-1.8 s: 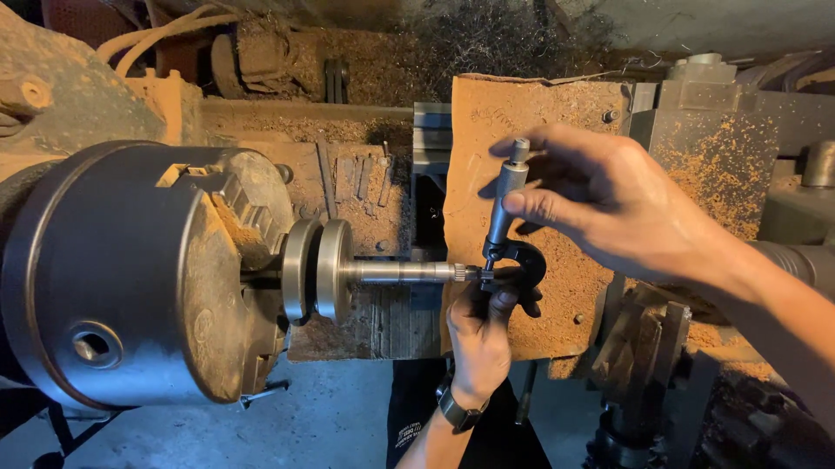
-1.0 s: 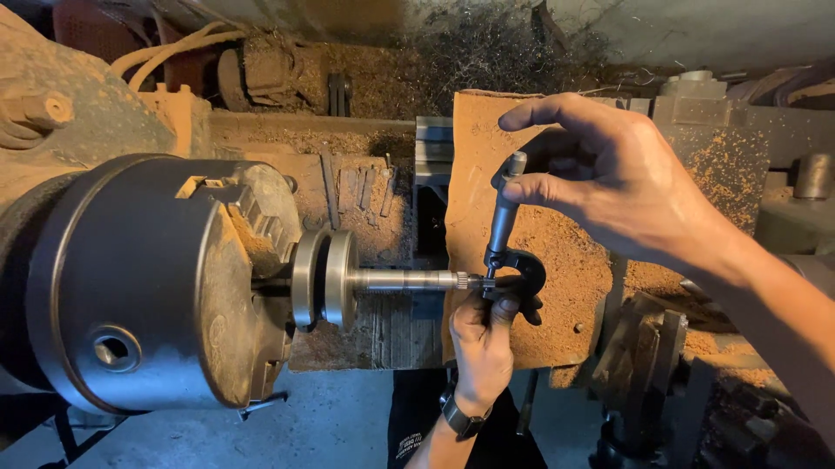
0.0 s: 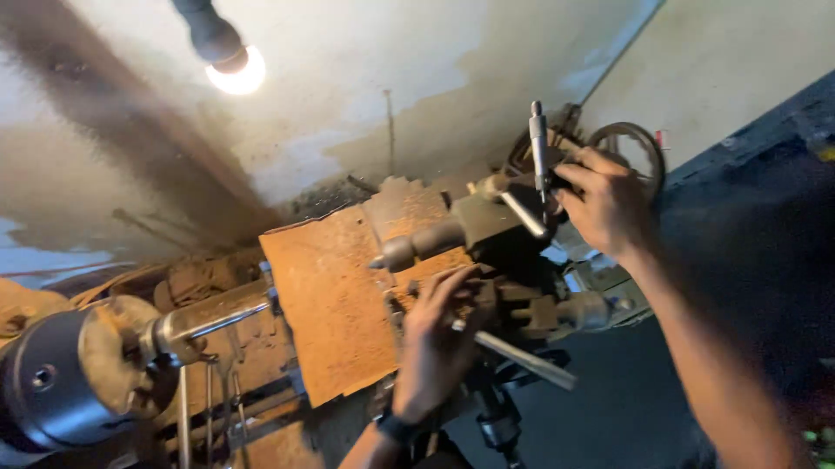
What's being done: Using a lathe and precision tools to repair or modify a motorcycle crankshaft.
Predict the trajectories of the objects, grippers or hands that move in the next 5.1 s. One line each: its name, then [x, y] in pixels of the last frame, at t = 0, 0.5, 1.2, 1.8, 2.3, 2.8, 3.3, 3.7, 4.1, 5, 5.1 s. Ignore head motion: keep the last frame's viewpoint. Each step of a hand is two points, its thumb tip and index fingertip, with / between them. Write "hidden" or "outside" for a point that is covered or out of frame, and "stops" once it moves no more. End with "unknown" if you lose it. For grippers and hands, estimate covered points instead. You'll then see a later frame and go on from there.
round steel lathe chuck: [78, 371] [78, 371] [51, 377] [66, 336] [122, 358] [12, 331] hidden hidden hidden [109, 284] [109, 284]
steel motorcycle crankshaft: [176, 336] [176, 336] [166, 333] [166, 306] [240, 322] [241, 264] stops
left hand: [478, 319]/[483, 273] [311, 362]/[299, 339] [44, 318]/[50, 320] [21, 325]/[33, 337] [170, 421]/[154, 423] [77, 407]/[39, 413] unknown
right hand: [556, 193]/[558, 168] [559, 190]/[555, 178] [186, 408]/[192, 398] [158, 366]/[181, 366] [246, 331]/[243, 335] [162, 348]/[162, 340] unknown

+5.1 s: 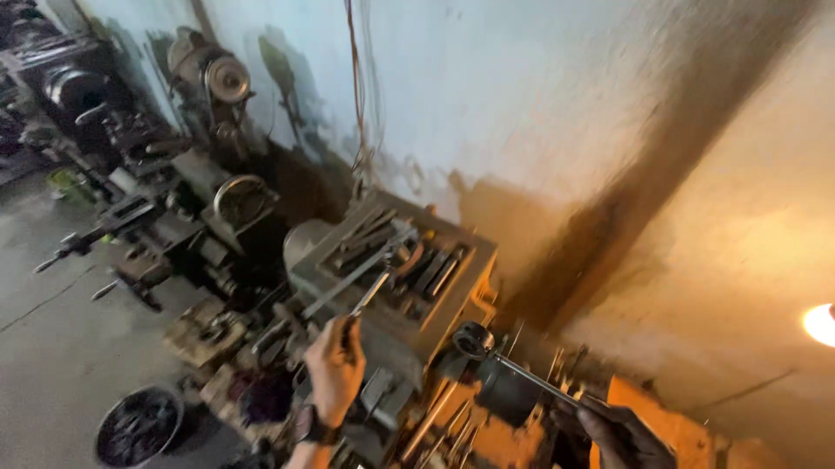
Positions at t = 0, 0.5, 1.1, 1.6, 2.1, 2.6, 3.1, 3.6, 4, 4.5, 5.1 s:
round steel lathe chuck: [515, 384] [515, 384] [515, 384] [515, 384] [515, 384] [515, 384] [515, 384] [515, 384] [515, 384] [515, 384] [605, 355]
round die holder with steel handle: [524, 373] [535, 450] [563, 464] outside [711, 456] [696, 444] [705, 450] [713, 449] [720, 418] [751, 408] [685, 426]
left hand: [355, 320]/[354, 317] [356, 303]/[355, 304] [493, 455]/[500, 431] outside outside [690, 463]/[689, 460] [714, 461]/[719, 467] [727, 441]/[736, 453] [688, 348]/[685, 342] [646, 395]/[641, 391] [619, 346]/[621, 338]
right hand: [591, 416]/[588, 403] outside outside outside [721, 446]/[732, 422] [703, 429]/[708, 404] [705, 419]/[699, 406] [704, 437]/[705, 402] [710, 433]/[696, 425] [790, 433]/[795, 413] [703, 394]/[700, 402]

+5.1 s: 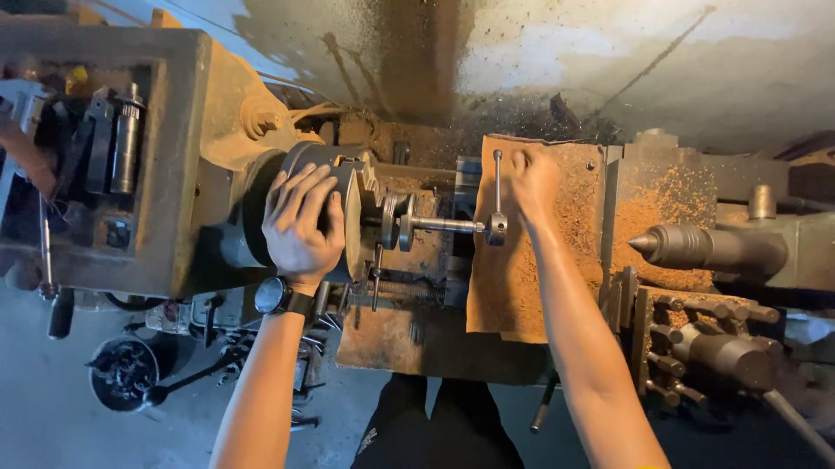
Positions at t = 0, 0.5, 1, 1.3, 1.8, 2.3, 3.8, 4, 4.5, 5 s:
round steel lathe chuck: [324, 211] [317, 207] [323, 199] [325, 209] [316, 200] [326, 194] [305, 201] [303, 202] [320, 204] [308, 207]
round die holder with steel handle: [497, 199] [494, 275] [501, 198] [501, 214] [492, 248] [498, 191] [479, 239] [489, 259] [503, 182] [485, 239]
left hand: [332, 194]/[332, 180] [327, 187]/[325, 174] [331, 182]/[333, 166] [329, 185]/[331, 169] [349, 198]/[332, 163] [354, 193]/[359, 162] [337, 198]/[338, 164] [332, 207]/[331, 173] [342, 200]/[346, 168] [332, 202]/[335, 170]
right hand: [507, 160]/[507, 168] [487, 318]/[497, 300] [498, 136]/[506, 147] [504, 170]/[492, 188] [496, 277]/[502, 247] [484, 111]/[490, 120] [489, 226]/[470, 253] [525, 267]/[483, 268] [481, 86]/[482, 97] [488, 220]/[473, 243]

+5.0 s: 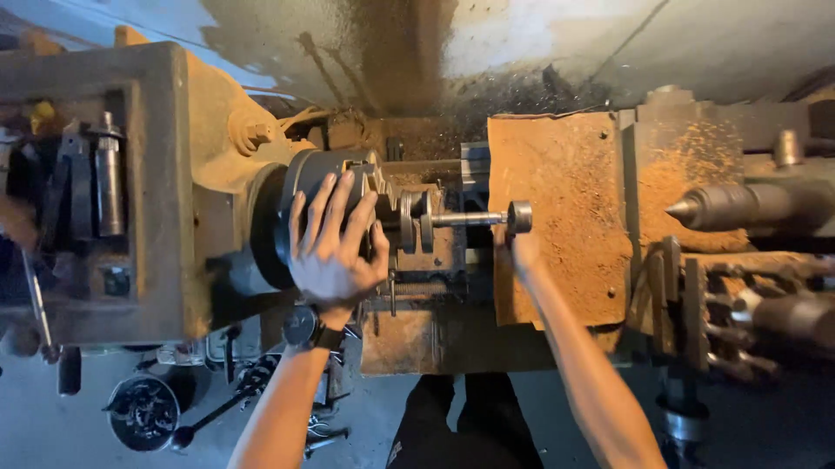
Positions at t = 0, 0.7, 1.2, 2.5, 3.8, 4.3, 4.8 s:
round steel lathe chuck: [334, 221] [345, 212] [334, 225] [317, 224] [331, 229] [334, 219] [337, 231]
round die holder with steel handle: [517, 228] [522, 178] [520, 213] [508, 232] [511, 250] [534, 242] [532, 259]
right hand: [519, 209]/[505, 234] [488, 90]/[500, 101] [515, 183]/[503, 213] [518, 220]/[499, 254] [523, 249]/[499, 271] [557, 267]/[550, 253] [526, 254]/[515, 259]

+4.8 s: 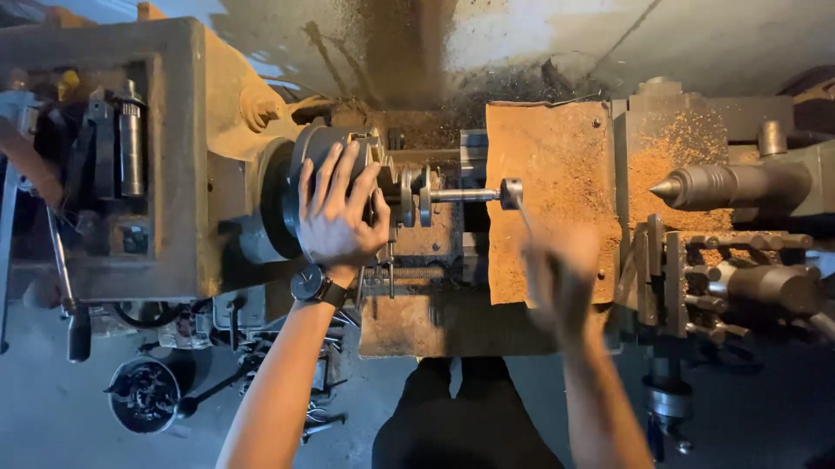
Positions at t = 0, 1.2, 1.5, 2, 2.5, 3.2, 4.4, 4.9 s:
round steel lathe chuck: [339, 195] [338, 182] [337, 189] [337, 185] [336, 191] [332, 193] [331, 199] [312, 180]
round die holder with steel handle: [523, 221] [511, 215] [522, 138] [508, 209] [505, 233] [498, 214] [502, 138] [495, 176]
left hand: [374, 195]/[374, 165] [373, 182]/[374, 153] [372, 187]/[373, 161] [371, 181]/[371, 154] [368, 186]/[366, 158] [363, 192]/[360, 165] [366, 196]/[364, 171] [477, 198]/[489, 192]
right hand: [517, 216]/[507, 223] [501, 240]/[506, 227] [556, 138]/[537, 121] [505, 226]/[511, 210] [506, 283]/[502, 283] [535, 207]/[501, 212] [547, 133]/[523, 123] [527, 153]/[503, 155]

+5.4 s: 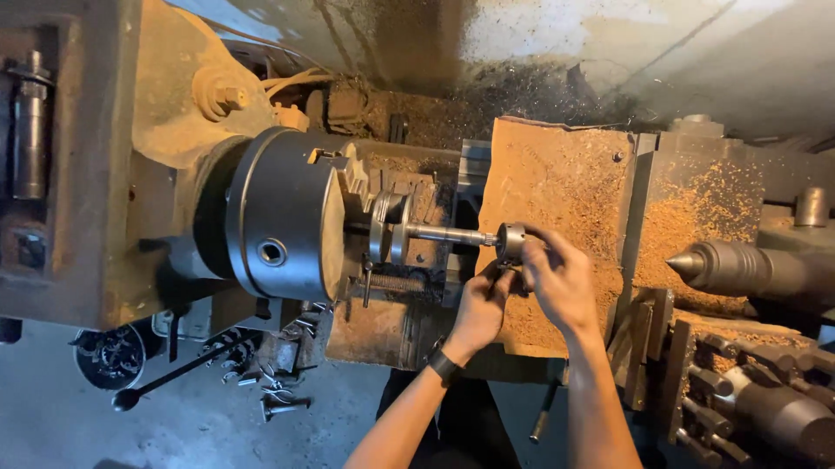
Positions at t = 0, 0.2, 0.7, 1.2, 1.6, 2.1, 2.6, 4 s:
round die holder with steel handle: [504, 258] [517, 258] [453, 327] [113, 324] [23, 206] outside stops
T-handle chuck key: hidden hidden hidden hidden hidden hidden [307, 272] [248, 299]
left hand: [515, 272]/[526, 271] [515, 271]/[526, 264] [457, 337]/[464, 346] [99, 393]/[106, 357] [67, 410]/[73, 389] [288, 356]/[290, 349] [333, 281]/[327, 280] [215, 276]/[217, 229]
right hand: [537, 238]/[528, 228] [534, 234]/[526, 229] [510, 347]/[500, 321] [159, 376]/[160, 358] [41, 250]/[59, 254] [136, 429]/[145, 383] [357, 438]/[357, 409] [466, 335]/[472, 306]

